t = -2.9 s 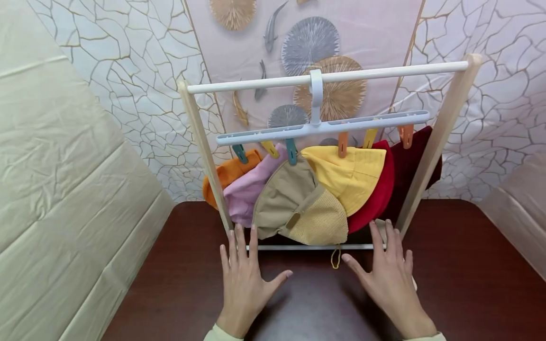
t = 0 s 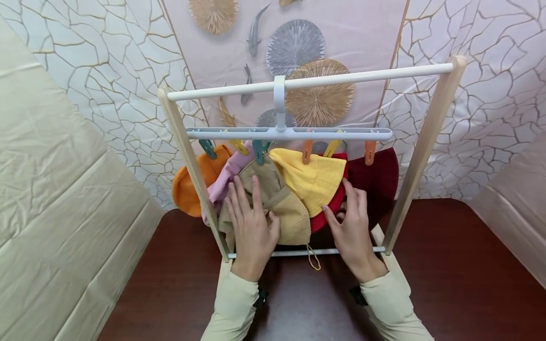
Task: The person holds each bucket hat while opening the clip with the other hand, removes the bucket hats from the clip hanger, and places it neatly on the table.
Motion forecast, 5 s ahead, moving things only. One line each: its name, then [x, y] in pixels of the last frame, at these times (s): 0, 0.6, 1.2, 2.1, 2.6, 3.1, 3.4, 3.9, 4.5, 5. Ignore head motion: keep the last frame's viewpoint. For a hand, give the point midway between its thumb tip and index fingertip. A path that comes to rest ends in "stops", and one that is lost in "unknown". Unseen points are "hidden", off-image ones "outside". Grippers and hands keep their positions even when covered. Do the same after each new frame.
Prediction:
pale blue clip hanger: [283, 134] [280, 135] [275, 137] [252, 136] [248, 135] [247, 135] [246, 136] [230, 137] [232, 139] [227, 140]
maroon bucket hat: [374, 185] [369, 187] [368, 187] [349, 189] [342, 181] [340, 179] [340, 181] [319, 192] [320, 201] [316, 206]
orange bucket hat: [195, 184] [193, 184] [193, 185] [184, 185] [182, 183] [175, 191] [175, 190] [158, 180] [168, 179] [169, 182]
left hand: [269, 194] [300, 148] [294, 140] [269, 135] [257, 142] [274, 209] [272, 210] [255, 211] [307, 190] [308, 163]
right hand: [337, 192] [331, 197] [333, 199] [363, 170] [340, 178] [334, 182] [336, 181] [323, 183] [331, 179] [325, 180]

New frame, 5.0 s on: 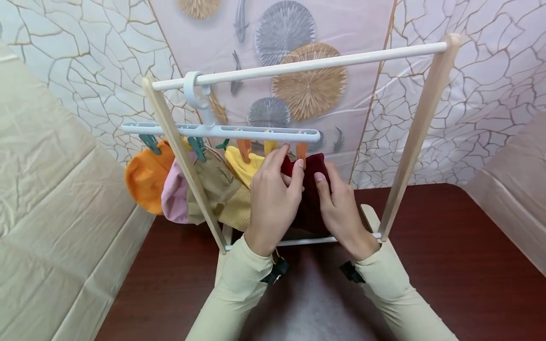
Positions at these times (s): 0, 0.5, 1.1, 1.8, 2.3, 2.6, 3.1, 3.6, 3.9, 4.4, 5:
maroon bucket hat: [311, 196] [308, 197] [307, 202] [309, 201] [315, 201] [325, 201] [332, 196] [337, 194] [338, 195] [338, 212] [340, 231]
left hand: [301, 153] [306, 145] [306, 151] [307, 145] [303, 138] [297, 156] [321, 245] [320, 238] [324, 240] [327, 263] [339, 288]
right hand: [318, 170] [314, 166] [313, 160] [312, 164] [328, 174] [341, 171] [358, 162] [369, 159] [371, 155] [352, 153] [346, 167]

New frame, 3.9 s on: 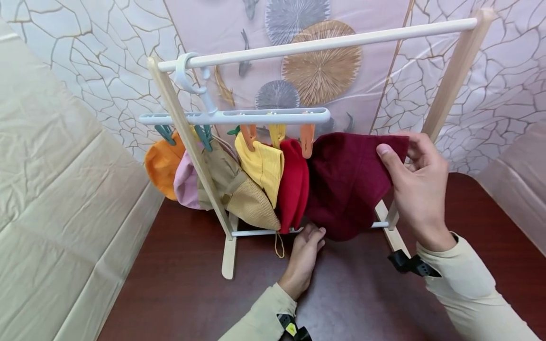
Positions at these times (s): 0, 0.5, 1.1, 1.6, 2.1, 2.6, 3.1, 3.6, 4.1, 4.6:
maroon bucket hat: [348, 184] [347, 201] [348, 220] [347, 223] [345, 225] [344, 226] [342, 229] [339, 231] stops
left hand: [331, 228] [333, 251] [344, 276] [352, 285] [355, 287] [353, 285] [349, 284] [340, 280] [334, 276] [326, 248]
right hand: [385, 143] [365, 141] [357, 155] [356, 154] [355, 157] [355, 158] [356, 164] [362, 174] [364, 179] [357, 182]

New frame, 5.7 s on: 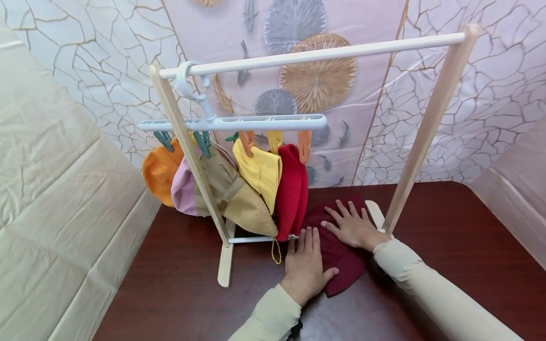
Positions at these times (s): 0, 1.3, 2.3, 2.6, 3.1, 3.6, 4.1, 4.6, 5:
pale blue clip hanger: [223, 123] [223, 123] [223, 123] [223, 123] [223, 123] [226, 125] [226, 126] [227, 125] [236, 123]
left hand: [330, 248] [328, 239] [331, 253] [327, 246] [292, 212] [259, 191] [255, 182] [228, 142] [222, 132]
right hand: [329, 214] [328, 215] [327, 199] [324, 175] [324, 123] [317, 120] [315, 125] [317, 122] [325, 120]

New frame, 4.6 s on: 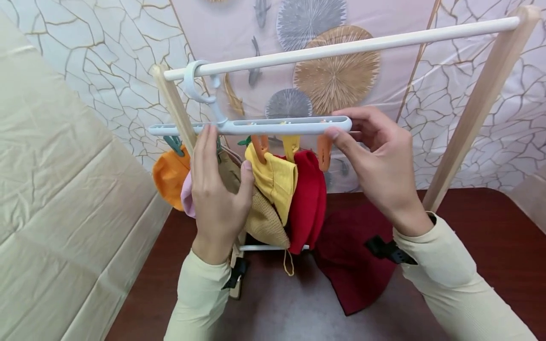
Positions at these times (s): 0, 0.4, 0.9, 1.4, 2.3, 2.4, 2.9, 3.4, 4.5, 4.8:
pale blue clip hanger: [237, 127] [246, 125] [258, 123] [277, 118] [300, 115] [302, 114] [311, 115] [327, 114] [362, 109] [368, 109]
orange bucket hat: [171, 178] [168, 179] [168, 183] [177, 184] [182, 186] [184, 185] [194, 190] [204, 189] [259, 194] [272, 197]
left hand: [236, 146] [231, 135] [236, 132] [239, 134] [253, 125] [254, 126] [266, 128] [277, 127] [271, 149] [280, 159]
right hand: [334, 124] [344, 121] [362, 112] [385, 97] [414, 91] [416, 91] [374, 106] [360, 105] [389, 104] [389, 115]

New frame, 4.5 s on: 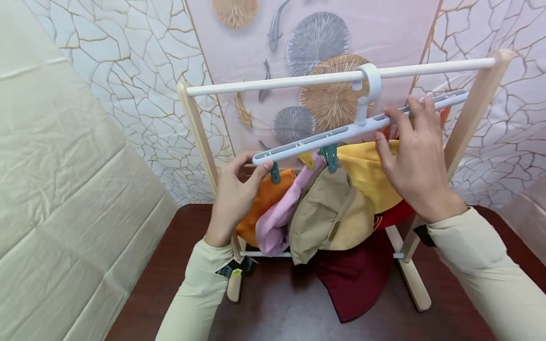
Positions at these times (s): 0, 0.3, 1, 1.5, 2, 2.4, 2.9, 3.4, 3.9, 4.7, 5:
pale blue clip hanger: [362, 127] [368, 128] [374, 127] [373, 127] [377, 128] [378, 128] [383, 129] [378, 128] stops
orange bucket hat: [264, 201] [276, 205] [288, 211] [291, 214] [292, 217] [293, 219] [290, 229] [286, 227] [286, 243] [271, 234] [269, 236]
left hand: [277, 161] [285, 169] [295, 180] [304, 185] [307, 187] [308, 189] [310, 192] [309, 212] [300, 234] [280, 225] [274, 225]
right hand: [387, 124] [385, 135] [312, 187] [315, 194] [316, 201] [316, 204] [318, 210] [317, 211] [319, 214] [287, 267] [301, 252]

